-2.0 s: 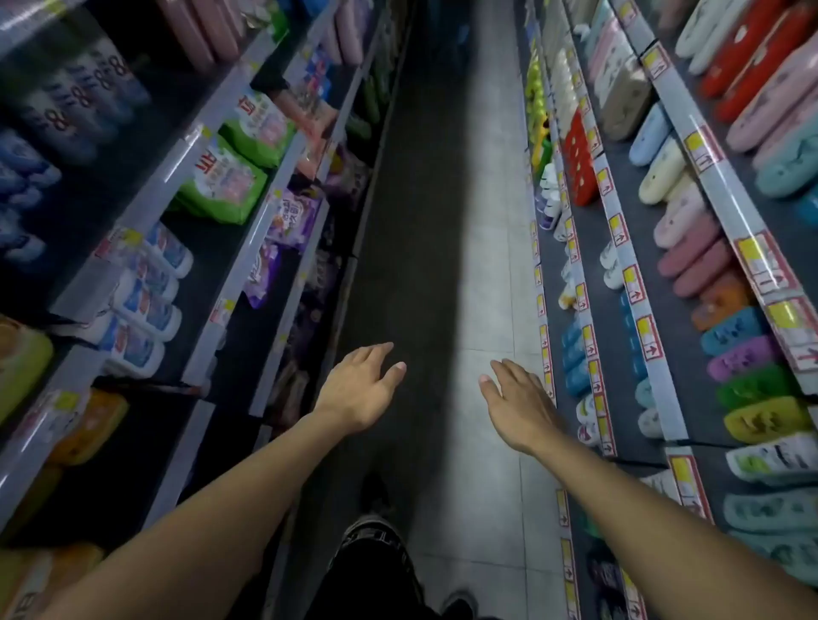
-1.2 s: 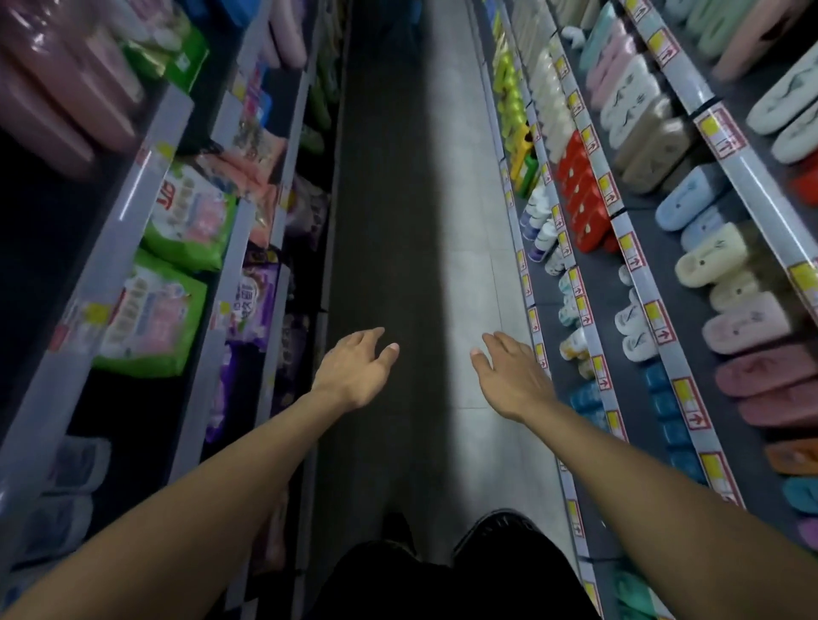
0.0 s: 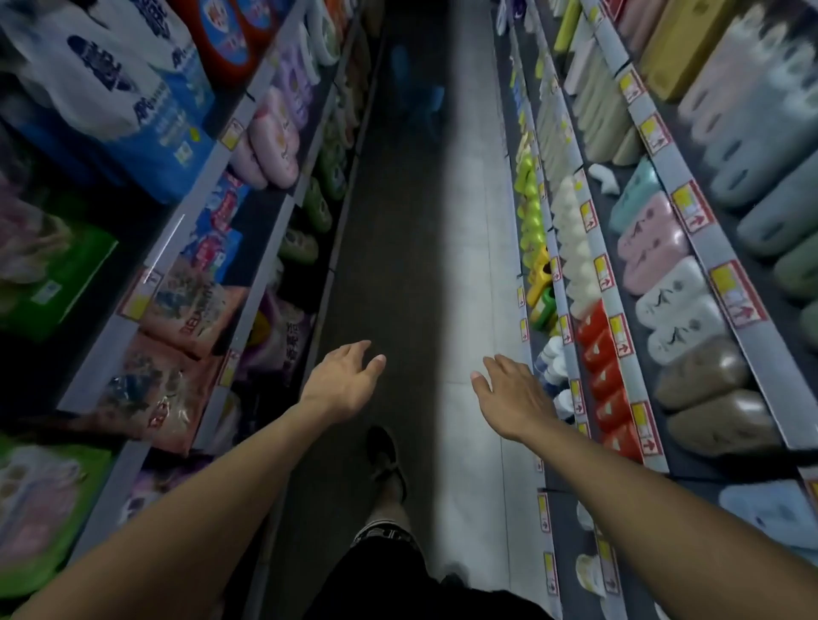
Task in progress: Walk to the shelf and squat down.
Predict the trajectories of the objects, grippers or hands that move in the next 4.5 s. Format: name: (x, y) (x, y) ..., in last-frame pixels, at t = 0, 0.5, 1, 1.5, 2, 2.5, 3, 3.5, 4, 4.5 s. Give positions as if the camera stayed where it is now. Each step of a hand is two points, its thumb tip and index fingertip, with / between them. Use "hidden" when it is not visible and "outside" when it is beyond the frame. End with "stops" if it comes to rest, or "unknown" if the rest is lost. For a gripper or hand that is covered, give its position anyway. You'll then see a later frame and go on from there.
left hand: (381, 355)/(366, 340) (345, 222)/(338, 224) (362, 165)/(356, 170) (397, 107)/(388, 118) (395, 69)/(387, 80) (389, 38)/(384, 50) (417, 15)/(411, 24) outside outside outside
right hand: (477, 372)/(487, 355) (430, 242)/(446, 242) (430, 179)/(442, 186) (459, 117)/(468, 125) (450, 80)/(458, 90) (435, 49)/(444, 59) (454, 21)/(462, 32) outside/(480, 7) outside outside

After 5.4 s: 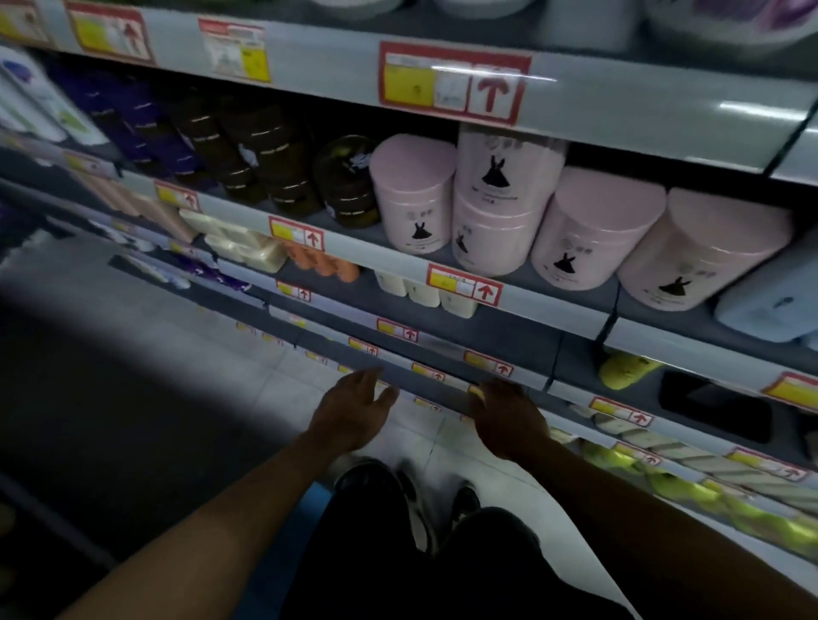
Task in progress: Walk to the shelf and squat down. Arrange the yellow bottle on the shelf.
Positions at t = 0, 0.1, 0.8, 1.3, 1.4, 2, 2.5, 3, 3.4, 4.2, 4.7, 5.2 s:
yellow spray bottle: (429, 331) (429, 331) (429, 331) (429, 331) (429, 331) (429, 331) (429, 331) (429, 331) (429, 331) (428, 323) (418, 326) (374, 320)
yellow spray bottle: (452, 339) (452, 339) (452, 339) (452, 339) (452, 339) (452, 339) (452, 339) (452, 339) (452, 339) (452, 333) (448, 337) (418, 335)
left hand: (393, 385)/(379, 365) (404, 376)/(392, 358) (416, 384)/(427, 370) (423, 396)/(427, 382) (428, 393)/(433, 380) (411, 374)/(419, 364) (346, 377)/(357, 363) (370, 361)/(375, 347) (400, 352)/(401, 333) (431, 335)/(423, 331) (422, 339)/(415, 328) (379, 335)/(372, 318)
right hand: (477, 392)/(476, 402) (475, 393)/(477, 392) (465, 413)/(485, 419) (454, 416)/(472, 417) (456, 408)/(473, 407) (442, 383)/(456, 376) (396, 393)/(417, 385) (407, 381)/(427, 372) (428, 366)/(450, 358) (437, 341)/(451, 344) (431, 343)/(447, 343) (402, 345)/(418, 341)

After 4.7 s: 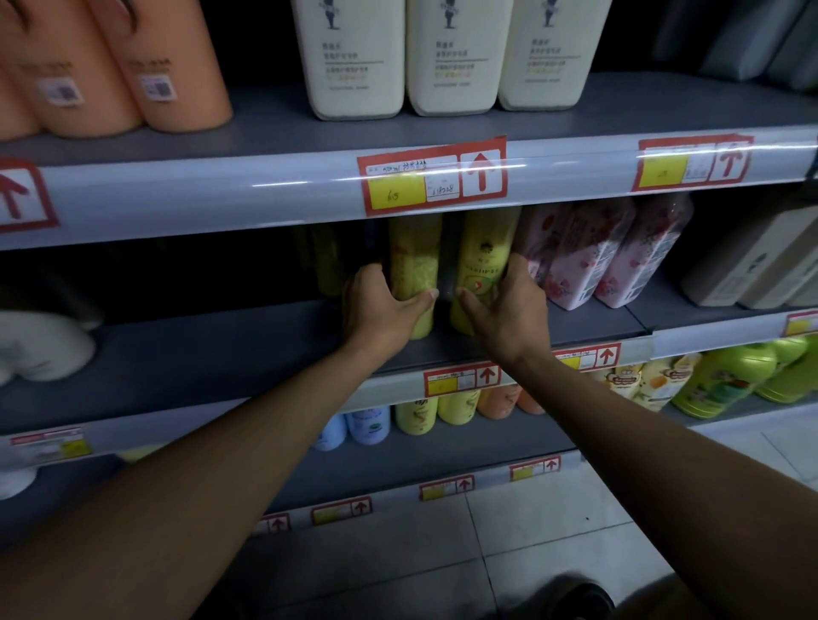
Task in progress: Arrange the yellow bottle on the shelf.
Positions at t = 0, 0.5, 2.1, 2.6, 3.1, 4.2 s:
yellow spray bottle: (414, 270) (309, 288) (161, 263) (170, 258) (178, 254) (141, 278)
yellow spray bottle: (483, 265) (424, 282) (236, 247) (235, 248) (235, 250) (210, 269)
left hand: (438, 291)/(404, 285) (341, 313)/(301, 294) (188, 287)/(182, 294) unknown
right hand: (459, 290)/(491, 272) (404, 318)/(436, 290) (236, 284)/(259, 285) unknown

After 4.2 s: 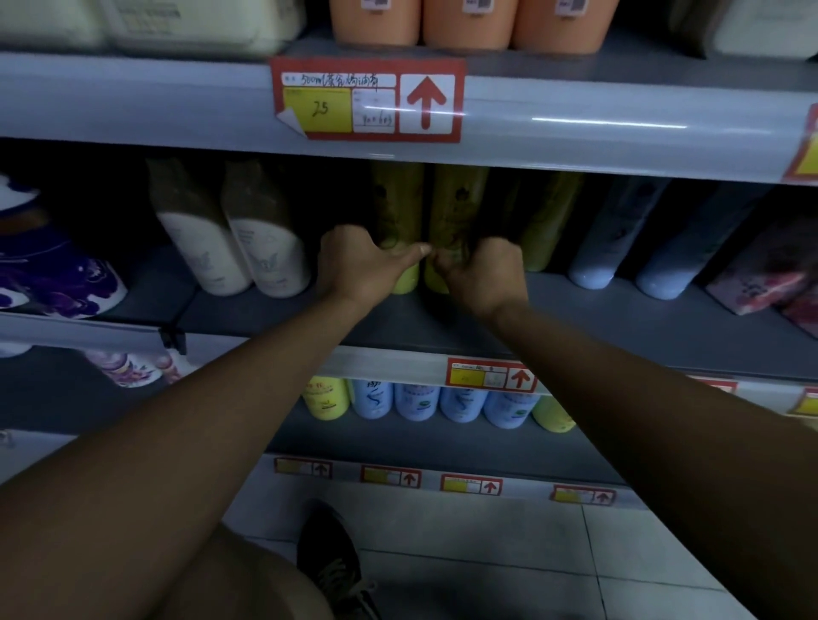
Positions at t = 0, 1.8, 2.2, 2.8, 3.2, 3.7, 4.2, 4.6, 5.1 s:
yellow spray bottle: (509, 205) hidden hidden (542, 216) (553, 250) (545, 260) (433, 255) (376, 244) (381, 240)
yellow spray bottle: (551, 220) (561, 231) (581, 234) (617, 240) (646, 269) (623, 269) (507, 259) (439, 248) (441, 241)
right hand: (436, 251)/(455, 267) (523, 257)/(522, 280) unknown

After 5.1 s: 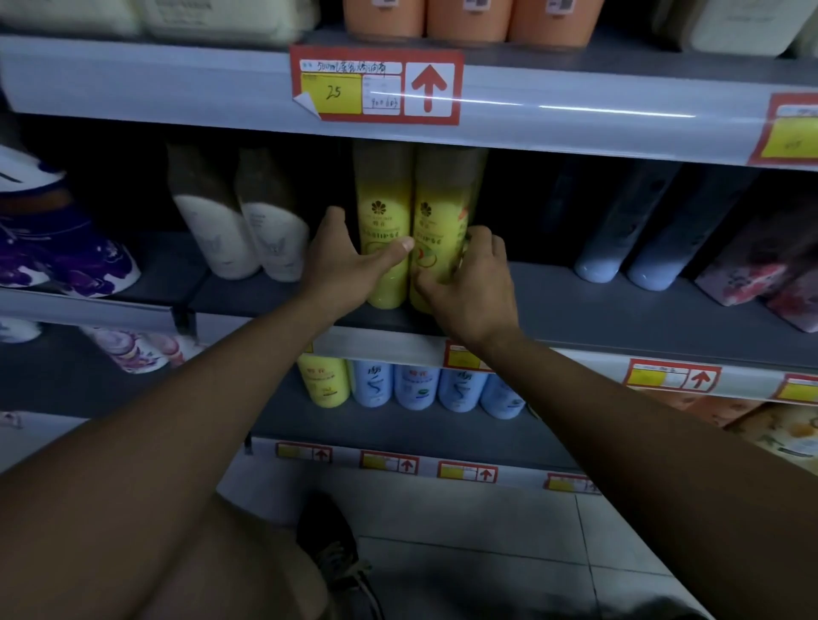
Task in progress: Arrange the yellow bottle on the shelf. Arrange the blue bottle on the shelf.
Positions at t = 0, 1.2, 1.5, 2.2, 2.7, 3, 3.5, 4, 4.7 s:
blue spray bottle: (625, 221) (625, 221) (625, 221) (625, 221) (625, 221) (625, 221) (625, 224) (612, 223) (545, 233)
blue spray bottle: (690, 228) (690, 228) (690, 228) (690, 228) (690, 228) (690, 228) (686, 230) (685, 228) (620, 239)
left hand: (414, 238)/(367, 225) (418, 227)/(397, 231) (415, 244)/(386, 233) (410, 310)/(382, 290) (547, 322)/(533, 296) (607, 290)/(577, 255) (638, 250)/(605, 272) (624, 249)/(594, 247) (572, 257)/(543, 252)
right hand: (416, 267)/(455, 245) (413, 253)/(453, 241) (416, 261)/(457, 245) (533, 297)/(574, 258) (644, 304)/(682, 271) (665, 289)/(710, 265) (654, 254)/(667, 271) (654, 252)/(659, 271) (596, 276)/(630, 265)

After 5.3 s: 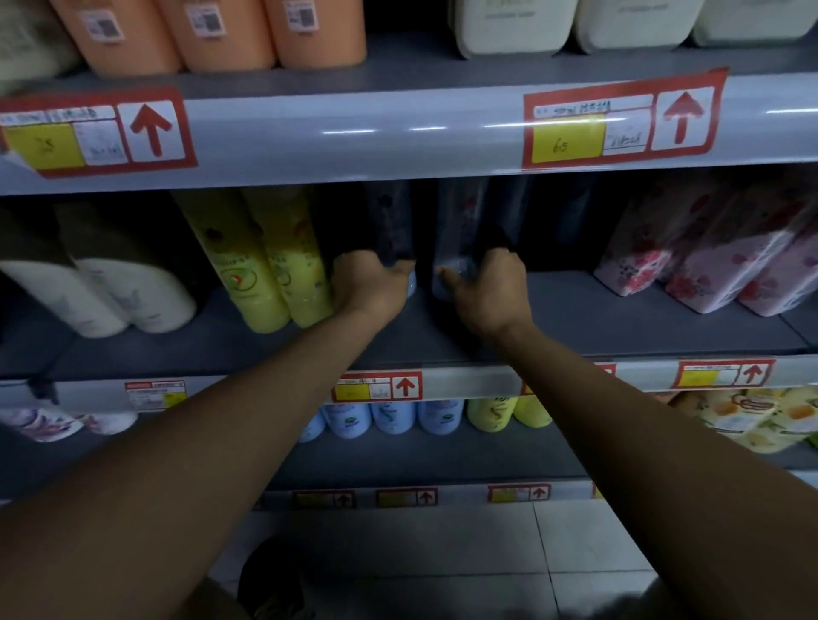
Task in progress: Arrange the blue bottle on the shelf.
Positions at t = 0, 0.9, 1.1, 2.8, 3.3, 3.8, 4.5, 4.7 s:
blue spray bottle: (510, 211) (510, 211) (510, 211) (510, 211) (511, 214) (511, 217) (518, 249) (489, 258)
blue spray bottle: (574, 211) (574, 211) (574, 211) (574, 211) (568, 214) (563, 216) (577, 241) (569, 254)
left hand: (407, 253)/(387, 271) (409, 260)/(394, 278) (413, 273)/(374, 272) (540, 252)/(524, 280) unknown
right hand: (436, 265)/(465, 271) (434, 261)/(452, 270) (434, 270)/(458, 278) (576, 254)/(579, 275) unknown

